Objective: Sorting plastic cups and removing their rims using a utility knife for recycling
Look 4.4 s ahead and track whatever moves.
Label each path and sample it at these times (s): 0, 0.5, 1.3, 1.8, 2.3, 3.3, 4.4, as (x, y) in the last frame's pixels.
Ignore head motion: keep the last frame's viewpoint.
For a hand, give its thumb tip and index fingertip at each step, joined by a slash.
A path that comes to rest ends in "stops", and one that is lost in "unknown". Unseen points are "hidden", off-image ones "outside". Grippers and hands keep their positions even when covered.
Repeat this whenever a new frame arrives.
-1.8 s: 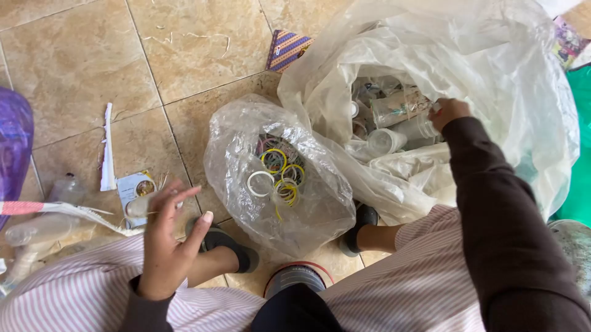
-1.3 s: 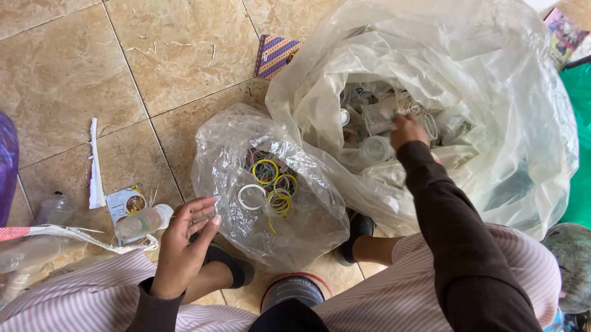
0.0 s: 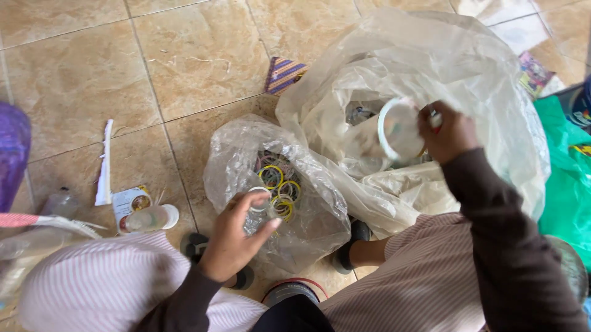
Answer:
clear plastic cup with green rim: (380, 135) (328, 217) (296, 198) (293, 205) (295, 202) (311, 202) (313, 221)
clear plastic cup with orange rim: (392, 132) (343, 217) (350, 190) (418, 152) (383, 151) stops
red and white utility knife: (435, 121) (373, 182) (407, 160) (457, 133) (430, 169) (351, 200) (351, 181)
left hand: (277, 223)/(269, 195) (323, 248)/(322, 179) (298, 229)/(287, 168) (296, 224)/(272, 177) (302, 212)/(260, 178) (316, 201)/(313, 204) (295, 192)/(296, 193)
right hand: (423, 120)/(424, 115) (340, 181)/(336, 172) (386, 155)/(380, 150) (453, 142)/(454, 131) (418, 140)/(416, 147) (326, 210)/(332, 194) (327, 191)/(327, 179)

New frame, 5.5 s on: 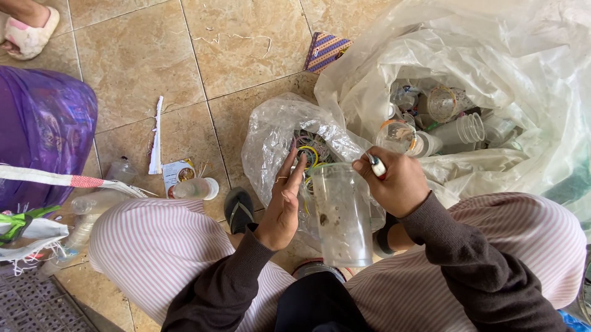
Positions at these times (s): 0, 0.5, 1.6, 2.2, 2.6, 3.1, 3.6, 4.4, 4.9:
clear plastic cup with green rim: (342, 214) (317, 217) (316, 201) (310, 205) (314, 206) (308, 203) (303, 196) (322, 208) (315, 204)
red and white utility knife: (376, 165) (345, 186) (376, 185) (375, 186) (377, 191) (374, 191) (371, 196) (369, 195) (366, 193)
left hand: (292, 193)/(309, 149) (316, 187)/(318, 186) (299, 173)/(299, 176) (301, 178)/(297, 183) (299, 179)/(296, 187) (299, 178)/(294, 189) (299, 181)/(293, 193) (297, 181)/(298, 190) (292, 173)/(294, 185)
right hand: (356, 164)/(365, 168) (329, 192)/(338, 183) (332, 193)/(341, 171) (330, 192)/(316, 163) (328, 197)/(317, 164) (323, 194)/(327, 158) (322, 193)/(334, 179) (330, 196)/(340, 179) (338, 195)/(343, 181)

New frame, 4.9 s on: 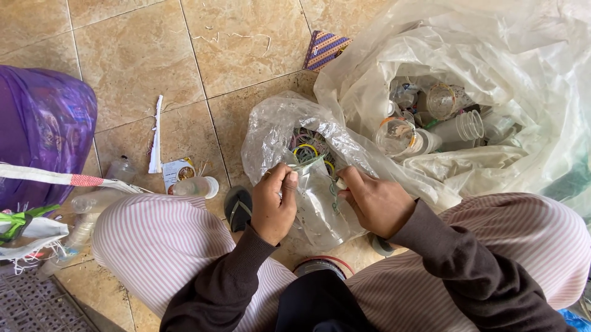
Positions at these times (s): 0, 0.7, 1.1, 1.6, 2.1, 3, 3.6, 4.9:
clear plastic cup with green rim: (317, 203) (307, 209) (307, 213) (302, 219) (303, 230) (302, 191) (291, 179) (303, 180)
red and white utility knife: (368, 191) (382, 193) (380, 199) (379, 203) (383, 200) (360, 200) (353, 201) (349, 196)
left hand: (293, 172)/(296, 184) (302, 183)/(304, 188) (304, 189)/(303, 195) (305, 191)/(303, 199) (307, 193)/(304, 204) (306, 184)/(302, 189) (315, 190)/(310, 194) (319, 190)/(309, 192)
right hand: (339, 194)/(345, 179) (343, 185)/(349, 180) (343, 200)/(349, 191) (340, 203)/(345, 189) (340, 201)/(346, 190) (332, 205)/(339, 187) (327, 202)/(335, 189) (325, 201)/(331, 186)

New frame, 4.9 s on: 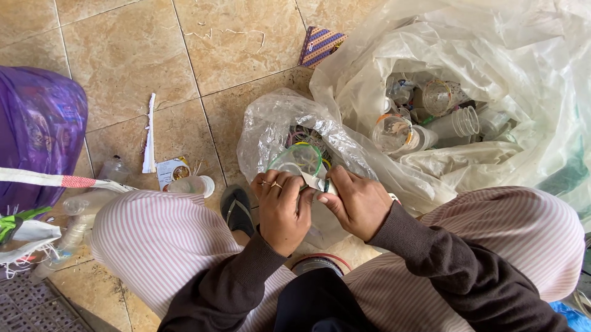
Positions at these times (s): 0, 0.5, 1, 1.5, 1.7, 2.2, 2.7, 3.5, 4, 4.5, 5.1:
clear plastic cup with green rim: (300, 175) (289, 170) (285, 174) (285, 170) (294, 180) (313, 215) (319, 224) (309, 225) (305, 222) (289, 196) (291, 205)
red and white utility knife: (347, 191) (355, 195) (354, 202) (351, 200) (355, 198) (356, 198) (350, 194) (359, 195) (365, 194) (370, 203) (375, 205)
left hand: (317, 185)/(307, 187) (316, 194)/(307, 199) (317, 196)/(309, 199) (316, 192)/(309, 198) (313, 208)/(308, 212) (298, 181)/(303, 194) (291, 178)/(301, 183) (295, 179)/(298, 190) (300, 180)/(299, 192) (304, 187)/(304, 195) (301, 187)/(301, 197)
right hand: (322, 196)/(329, 181) (324, 208)/(332, 183) (324, 207)/(333, 192) (320, 201)/(329, 190) (321, 214)/(336, 189) (344, 186)/(341, 208) (336, 198)/(332, 182) (342, 200)/(343, 183) (345, 199)/(351, 186) (337, 205)/(349, 195) (327, 209)/(341, 196)

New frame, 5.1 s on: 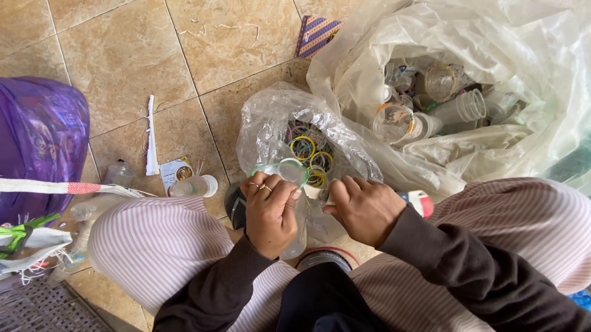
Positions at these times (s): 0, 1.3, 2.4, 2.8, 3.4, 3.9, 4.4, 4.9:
clear plastic cup with green rim: (287, 205) (294, 213) (302, 207) (299, 213) (310, 224) (306, 227) (307, 239) (307, 247)
red and white utility knife: (374, 200) (373, 201) (359, 194) (364, 194) (369, 190) (369, 189) (367, 211) (366, 219)
left hand: (297, 186)/(298, 196) (296, 185)/(297, 197) (318, 250)/(294, 171) (306, 260)/(304, 183) (310, 271)/(310, 189) (303, 278)/(312, 201) (303, 281)/(314, 214) (296, 292)/(314, 225)
right hand: (326, 207)/(339, 192) (324, 205)/(340, 193) (353, 209)/(334, 170) (345, 213)/(337, 172) (352, 209)/(334, 175) (354, 208)/(334, 169) (358, 229)/(330, 183) (358, 239)/(332, 195)

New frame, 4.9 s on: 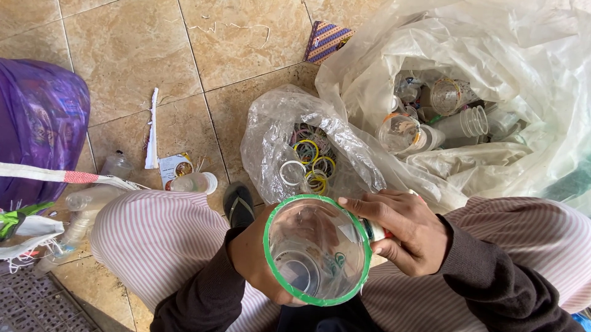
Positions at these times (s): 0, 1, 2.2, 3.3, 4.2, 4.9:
clear plastic cup with green rim: (314, 252) (314, 262) (314, 267) (309, 259) (309, 279) (318, 285)
red and white utility knife: (376, 228) (371, 232) (366, 231) (373, 226) (376, 244) (371, 240)
left hand: (300, 296)/(323, 230) (291, 303)/(330, 235) (291, 308)/(328, 253) (285, 300)/(321, 222) (270, 324)/(324, 273) (278, 329)/(344, 272)
right hand: (368, 247)/(343, 202) (364, 250)/(346, 213) (360, 247)/(333, 204) (360, 243)/(339, 202) (365, 269)/(331, 220) (363, 261)/(339, 230)

